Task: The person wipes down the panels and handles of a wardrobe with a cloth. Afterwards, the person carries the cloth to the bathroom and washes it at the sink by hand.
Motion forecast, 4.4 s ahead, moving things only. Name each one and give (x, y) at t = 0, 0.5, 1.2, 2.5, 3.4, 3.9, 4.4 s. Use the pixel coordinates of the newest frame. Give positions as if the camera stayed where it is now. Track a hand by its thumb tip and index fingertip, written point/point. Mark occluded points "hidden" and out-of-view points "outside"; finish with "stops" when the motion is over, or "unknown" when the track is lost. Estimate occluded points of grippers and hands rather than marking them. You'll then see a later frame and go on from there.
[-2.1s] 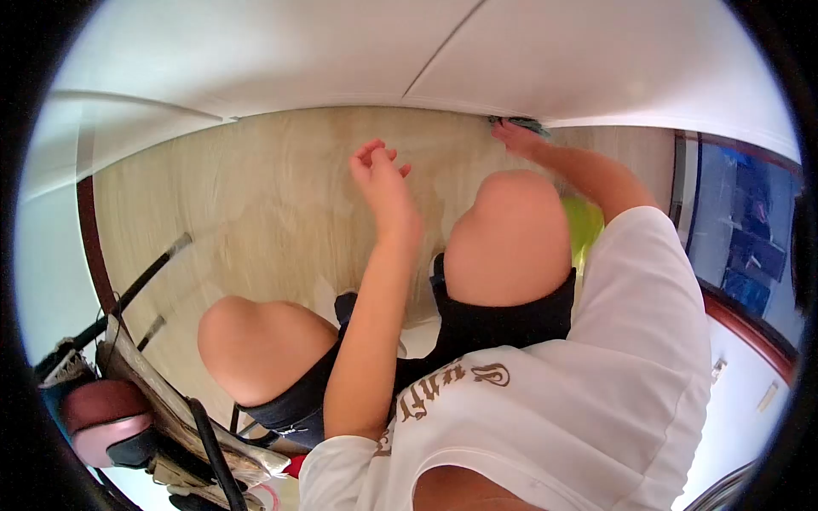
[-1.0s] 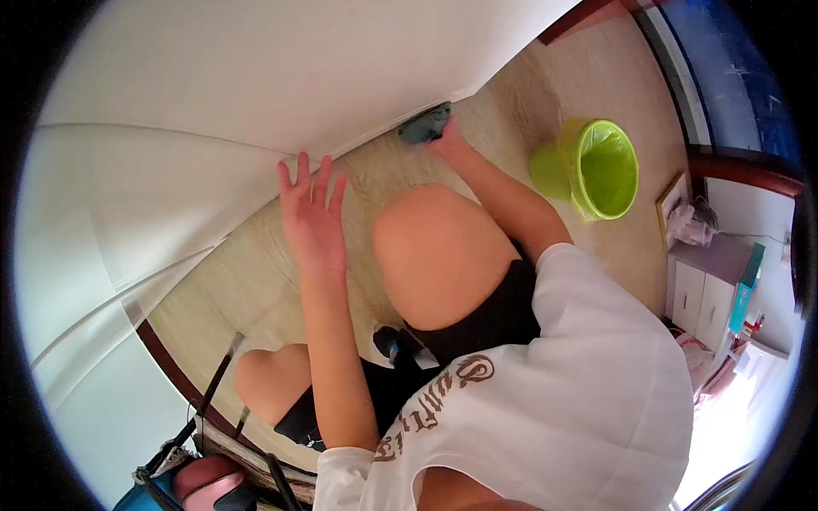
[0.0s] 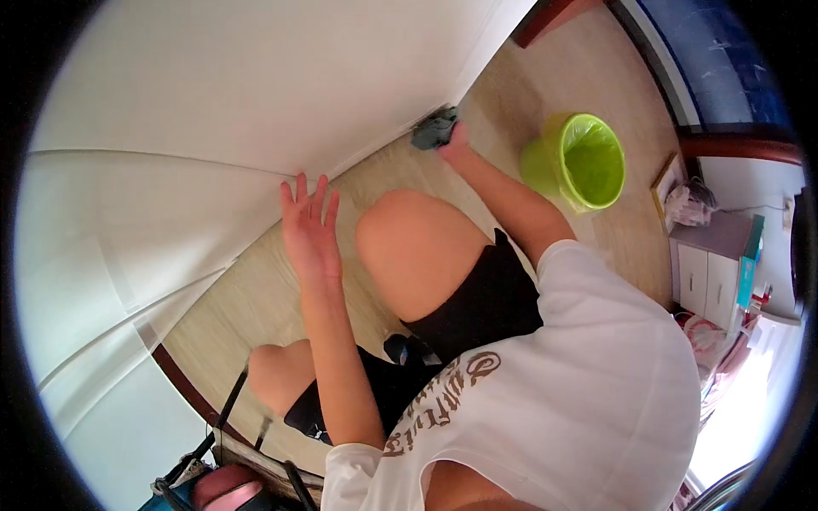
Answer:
green cloth: (433, 128) (477, 92) hidden hidden hidden hidden hidden
blue office chair with pink cushion: (230, 491) (230, 491) (230, 491) (230, 491) (230, 491) (230, 491) (227, 508)
right hand: (449, 115)/(434, 109) (494, 76)/(484, 70) unknown

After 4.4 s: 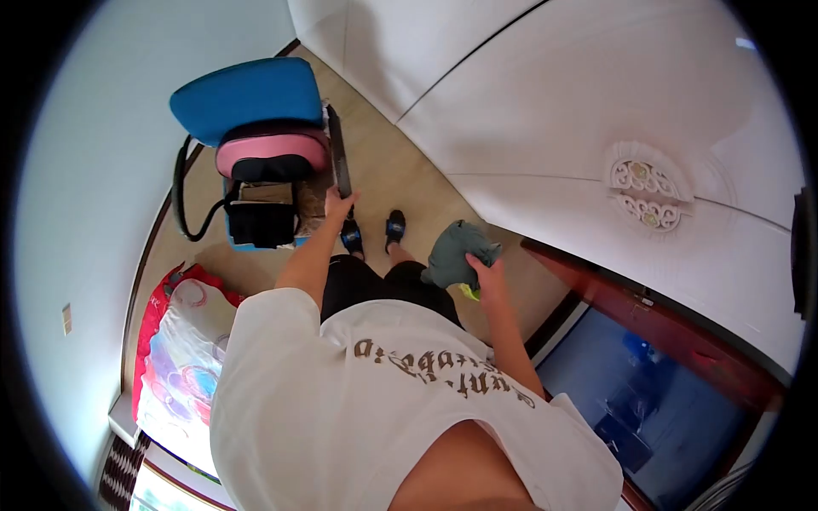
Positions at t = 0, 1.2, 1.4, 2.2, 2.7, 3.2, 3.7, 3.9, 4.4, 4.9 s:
green cloth: (458, 253) (446, 227) (426, 229) (513, 196) (501, 202) (596, 205) (620, 193) (622, 174) (698, 162) hidden
blue office chair with pink cushion: (268, 156) (251, 226) (255, 238) (271, 248) (271, 248) (271, 248) (271, 248) (271, 248) hidden hidden
left hand: (359, 187)/(338, 182) (295, 309)/(287, 301) (300, 321)/(292, 313) (414, 211)/(430, 198) (500, 177)/(524, 164) (614, 238)/(619, 187) (599, 118)/(611, 100) outside unknown
right hand: (469, 252)/(474, 243) (449, 229)/(451, 219) (431, 228)/(433, 219) (515, 215)/(517, 198) (525, 267)/(547, 223) (614, 214)/(597, 172) (650, 190)/(635, 153) (646, 184)/(631, 148) (685, 153)/(682, 132) unknown

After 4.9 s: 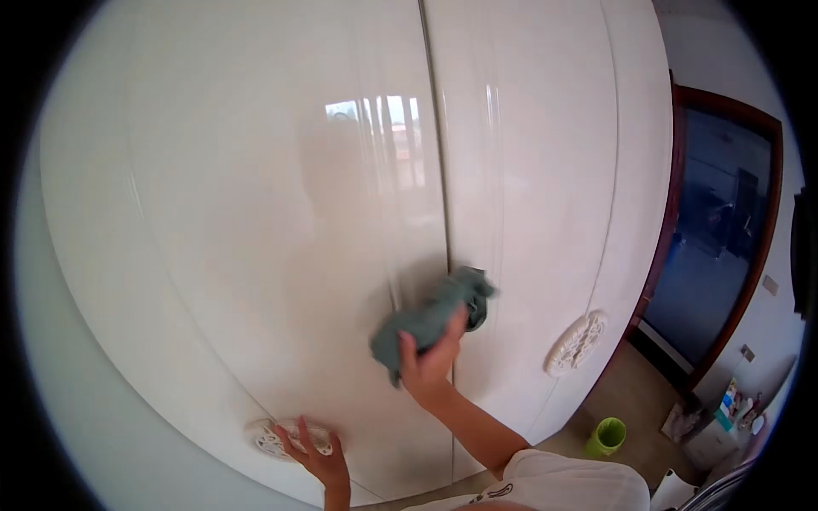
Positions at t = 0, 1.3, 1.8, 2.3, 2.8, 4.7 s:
green cloth: (432, 319) hidden hidden outside (598, 125) (719, 374)

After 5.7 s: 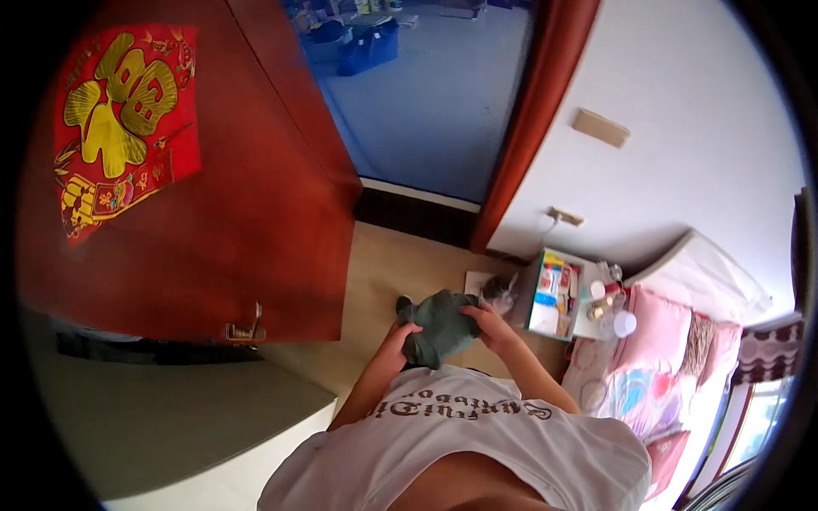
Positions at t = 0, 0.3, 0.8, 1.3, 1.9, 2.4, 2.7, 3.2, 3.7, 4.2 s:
green cloth: (438, 326) (371, 230) (334, 141) (349, 71) (338, 38) (315, 36) (306, 24) (254, 36) (228, 48) (199, 55)
blue mesh door curtain: (415, 96) (415, 96) (427, 50) (417, 21) (401, 1) (360, 0) (360, 0) hidden hidden hidden
left hand: (417, 327)/(423, 313) (355, 229)/(361, 221) (324, 139)/(326, 141) (342, 71)/(341, 73) (333, 38)/(334, 40) (311, 35)/(311, 41) (300, 25)/(301, 29) (246, 31)/(248, 33) (220, 44)/(219, 46) (194, 55)/(194, 58)
right hand: (461, 307)/(458, 304) (394, 212)/(391, 211) (316, 48)/(311, 53) (309, 18)/(306, 13) outside outside (322, 9)/(320, 17) (259, 38)/(255, 44) (236, 49)/(234, 54) (200, 52)/(199, 57)

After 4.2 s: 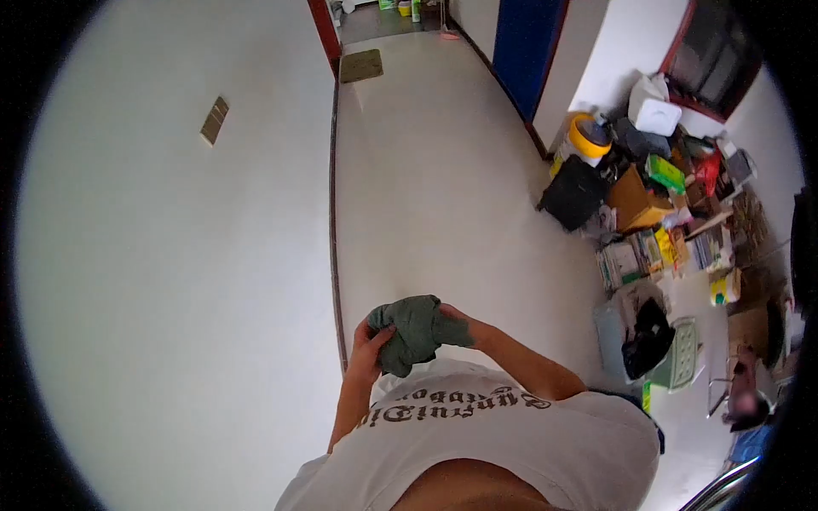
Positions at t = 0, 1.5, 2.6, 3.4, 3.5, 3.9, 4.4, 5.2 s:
green cloth: (414, 332) (372, 33) (352, 12) (339, 7) (336, 7) (324, 6) (299, 10) (251, 34)
left hand: (393, 325)/(392, 311) (362, 31)/(360, 34) (343, 14)/(341, 20) (333, 7)/(335, 12) (329, 5)/(331, 11) (318, 5)/(319, 8) (293, 10)/(294, 13) (249, 34)/(249, 37)
right hand: (433, 323)/(418, 305) (375, 30)/(370, 34) (352, 7)/(349, 10) (338, 5)/(336, 8) (336, 6)/(333, 9) (324, 5)/(321, 8) (297, 8)/(296, 11) (251, 32)/(249, 38)

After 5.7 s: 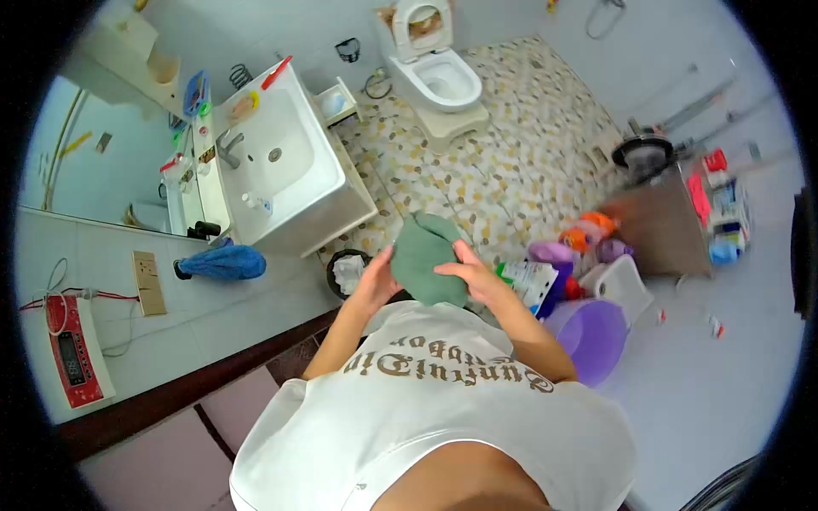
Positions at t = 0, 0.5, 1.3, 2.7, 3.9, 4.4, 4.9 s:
green cloth: (428, 258) (381, 113) (305, 77) (253, 137) (261, 142) stops
left hand: (390, 245)/(412, 243) (377, 108)/(397, 103) (290, 97)/(293, 83) (247, 159)/(242, 147) (253, 156)/(261, 153) stops
right hand: (437, 268)/(432, 237) (389, 109)/(378, 99) (304, 61)/(294, 62) (241, 128)/(247, 132) (251, 140)/(245, 145) (247, 142)/(251, 144) (257, 151)/(256, 152)

